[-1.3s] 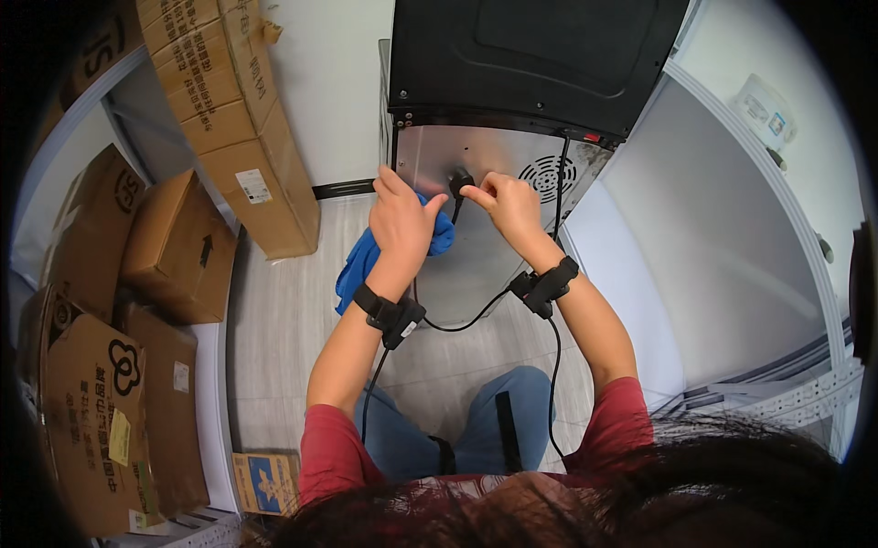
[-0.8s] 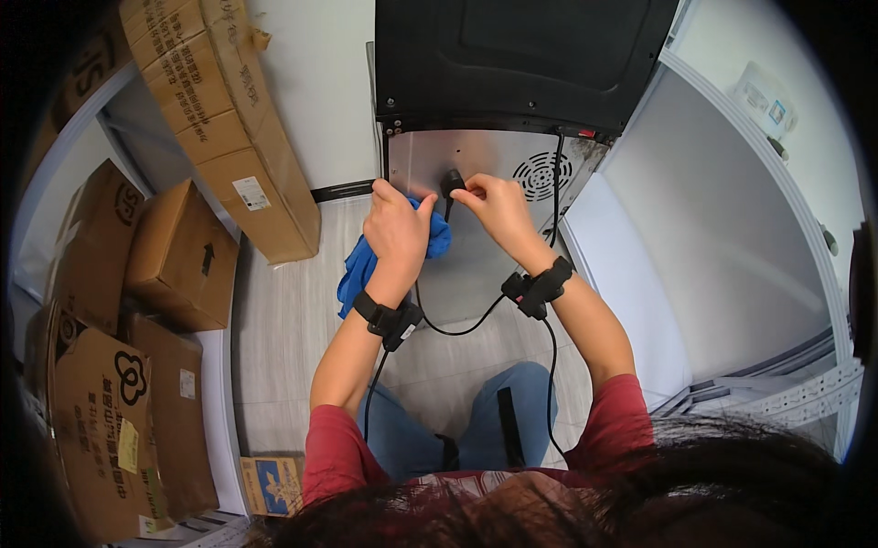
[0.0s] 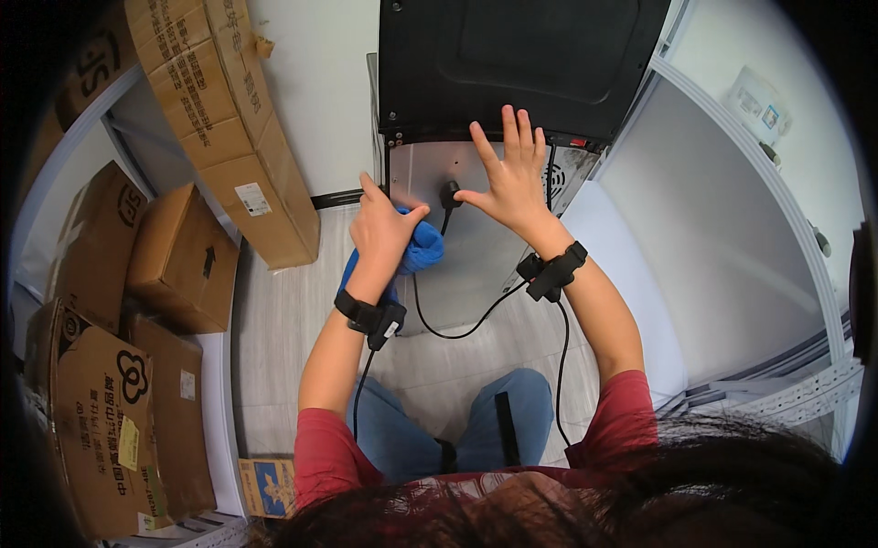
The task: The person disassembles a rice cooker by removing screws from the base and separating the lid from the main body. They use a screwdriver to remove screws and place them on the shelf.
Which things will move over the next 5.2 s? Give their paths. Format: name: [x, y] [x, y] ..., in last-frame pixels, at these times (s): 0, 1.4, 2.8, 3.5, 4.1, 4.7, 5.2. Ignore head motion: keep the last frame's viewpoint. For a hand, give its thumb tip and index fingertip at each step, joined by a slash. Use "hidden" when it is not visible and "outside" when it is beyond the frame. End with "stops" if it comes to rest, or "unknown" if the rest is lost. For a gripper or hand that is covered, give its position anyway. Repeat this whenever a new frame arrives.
blue cloth: [416, 248] [387, 258] hidden hidden hidden [835, 183] [842, 184]
left hand: [421, 208]/[374, 181] [380, 241]/[359, 243] [804, 242]/[778, 177] [826, 183]/[819, 177] [801, 226]/[808, 211] [786, 241]/[787, 219] [825, 224]/[822, 219]
right hand: [457, 196]/[469, 125] [456, 237]/[460, 157] unknown

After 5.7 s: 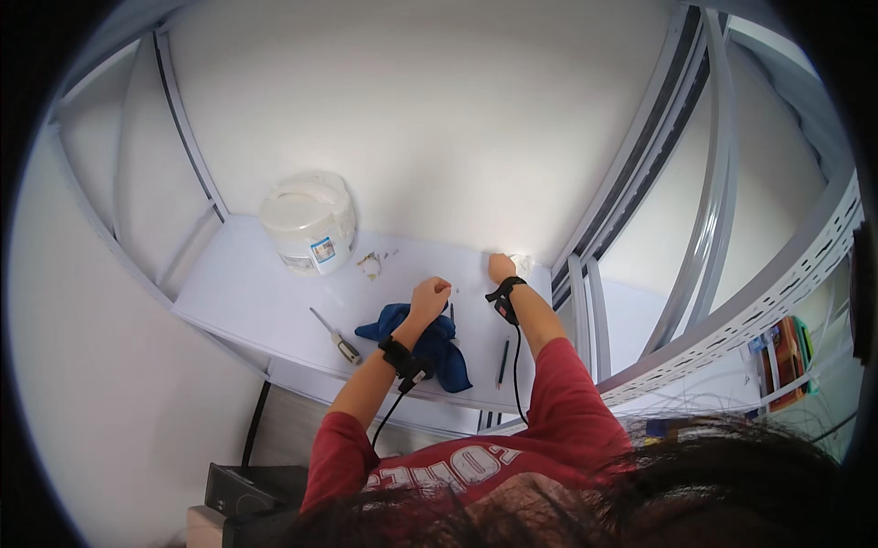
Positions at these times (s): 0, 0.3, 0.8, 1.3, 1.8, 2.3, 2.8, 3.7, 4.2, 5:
blue cloth: [436, 345] [436, 345] [436, 345] [436, 345] [423, 351] [425, 352] [419, 335] [396, 333] stops
left hand: [447, 288]/[447, 285] [450, 290]/[449, 285] [421, 266]/[422, 260] [417, 271]/[417, 267] [408, 310]/[405, 308] [412, 309]/[409, 307] [373, 310]/[371, 314] [357, 325]/[357, 323] [350, 321]/[354, 321] [324, 314]/[325, 314]
right hand: [491, 262]/[490, 264] [489, 268]/[490, 264] [428, 264]/[432, 252] [421, 270]/[425, 259] [417, 332]/[418, 313] [420, 331]/[419, 312] [387, 339]/[384, 321] [364, 352]/[366, 336] [355, 364]/[366, 347] [356, 353]/[370, 345]

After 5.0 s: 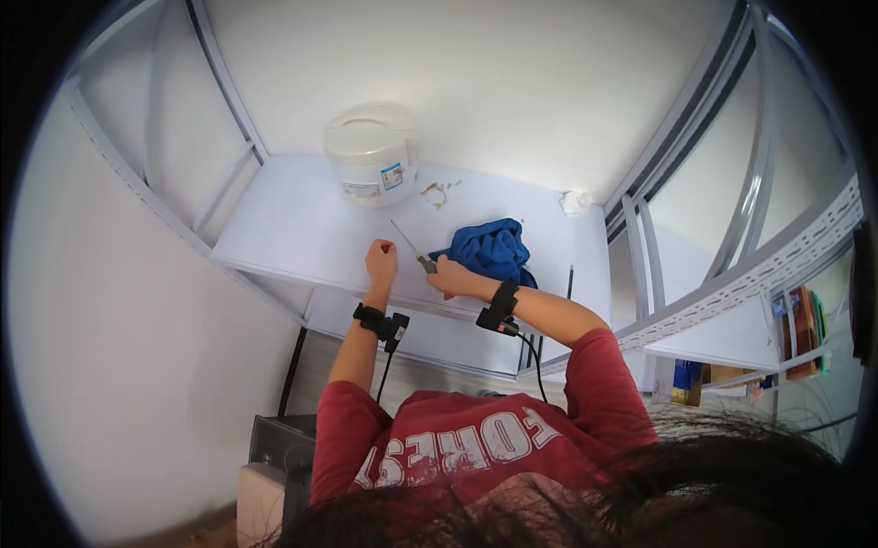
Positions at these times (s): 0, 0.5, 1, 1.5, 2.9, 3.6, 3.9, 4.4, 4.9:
small screwdriver with silver shaft: [420, 256] [459, 262] [447, 265] [433, 271] [426, 268] stops
large gray-handled screwdriver with black shaft: hidden hidden hidden hidden [504, 273] [530, 291] [539, 326] [549, 395] [507, 476]
tiny metal screw: hidden [416, 224] hidden hidden hidden hidden [504, 266] [494, 354] [429, 459]
left hand: [389, 243]/[390, 243] [407, 220]/[414, 220] [394, 235]/[399, 236] [413, 263]/[420, 267] [501, 263]/[502, 265] [503, 249]/[507, 252] [497, 262]/[504, 266] [485, 350]/[493, 351] [419, 460]/[427, 459]
right hand: [428, 279]/[441, 273] [461, 283]/[481, 278] [454, 285]/[467, 274] [448, 296]/[449, 275] [496, 284]/[512, 293] [534, 309]/[543, 302] [549, 348]/[555, 335] [563, 413]/[564, 399] [526, 485]/[521, 475]

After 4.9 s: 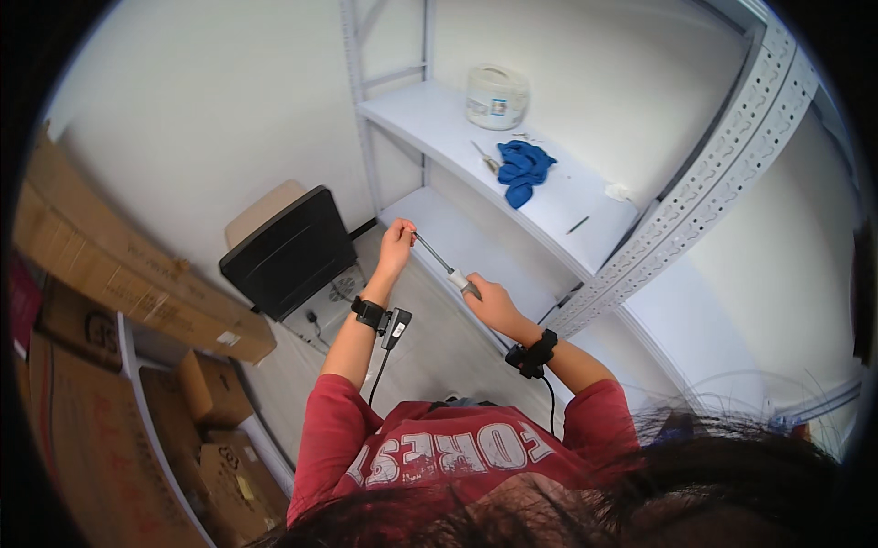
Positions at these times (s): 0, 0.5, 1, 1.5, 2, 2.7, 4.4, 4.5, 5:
large gray-handled screwdriver with black shaft: [457, 278] [372, 372] [331, 388] [364, 338] [355, 318] [352, 317] stops
tiny metal screw: [414, 232] [323, 334] [293, 358] hidden hidden hidden hidden hidden hidden
left hand: [408, 227]/[413, 229] [314, 329]/[318, 331] [286, 355]/[291, 356] [326, 317]/[314, 319] [335, 306]/[326, 304] [335, 307]/[324, 305] [351, 315]/[361, 317] stops
right hand: [466, 292]/[467, 287] [383, 386]/[387, 375] [342, 398]/[346, 389] [371, 346]/[373, 338] [358, 327]/[361, 320] [355, 324]/[358, 317] [358, 321]/[364, 315] [360, 323]/[366, 317] [356, 329]/[362, 319]

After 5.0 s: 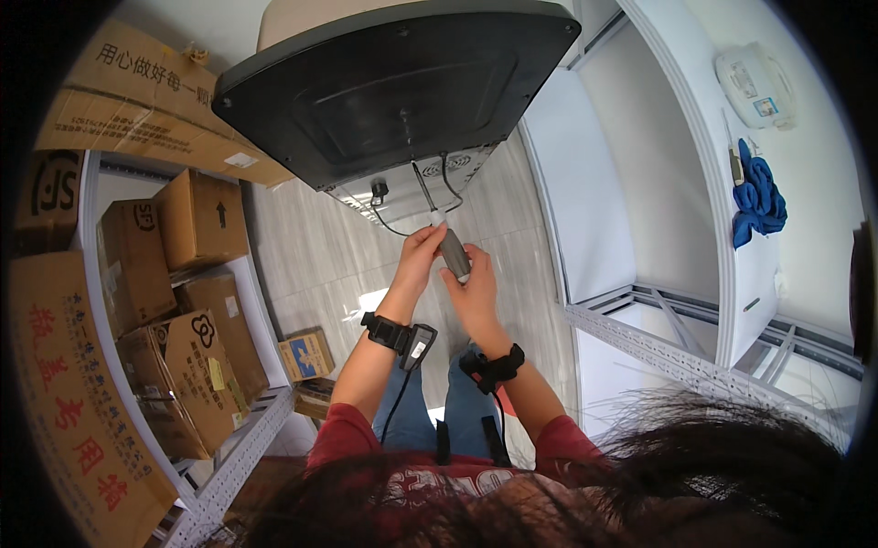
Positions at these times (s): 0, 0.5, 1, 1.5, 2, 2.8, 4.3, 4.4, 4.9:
left hand: [440, 225]/[452, 232] [442, 225]/[449, 233] [441, 225]/[448, 229] [449, 224]/[456, 234] [447, 223]/[459, 233] [447, 221]/[448, 233] [452, 221]/[453, 224] [453, 220]/[453, 220] [453, 218]/[453, 214]
right hand: [448, 262]/[464, 246] [443, 263]/[456, 252] [454, 257]/[472, 240] [454, 256]/[470, 243] [452, 250]/[471, 238] [453, 251]/[468, 240] [457, 246]/[473, 229] stops

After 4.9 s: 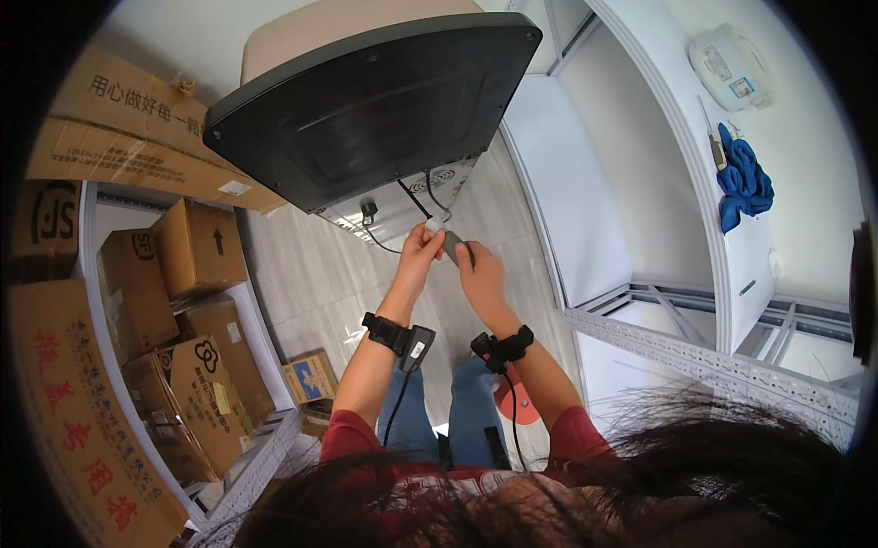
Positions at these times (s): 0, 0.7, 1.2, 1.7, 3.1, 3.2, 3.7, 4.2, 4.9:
blue cloth: [744, 181] [744, 181] [744, 181] [744, 181] [743, 184] [738, 182] [749, 177] [735, 182] [806, 267]
small screwdriver with silver shaft: [715, 142] [715, 142] [715, 142] [715, 142] [715, 142] [715, 142] [703, 140] [712, 151] [771, 228]
large gray-handled screwdriver with black shaft: [435, 225] [430, 227] [432, 233] [520, 280] [750, 251] [748, 249] [777, 245] stops
left hand: [439, 231]/[440, 226] [436, 224]/[437, 227] [439, 224]/[432, 229] [513, 270]/[512, 246] [718, 185]/[732, 163] [711, 176]/[723, 153] [702, 158]/[695, 134] [701, 167]/[703, 147] [752, 246]/[755, 242]
right hand: [450, 255]/[463, 240] [439, 260]/[452, 239] [448, 251]/[446, 254] [498, 292]/[519, 276] [721, 251]/[724, 266] [717, 251]/[724, 264] [725, 192]/[760, 183] [716, 204]/[734, 185] [786, 276]/[807, 285]

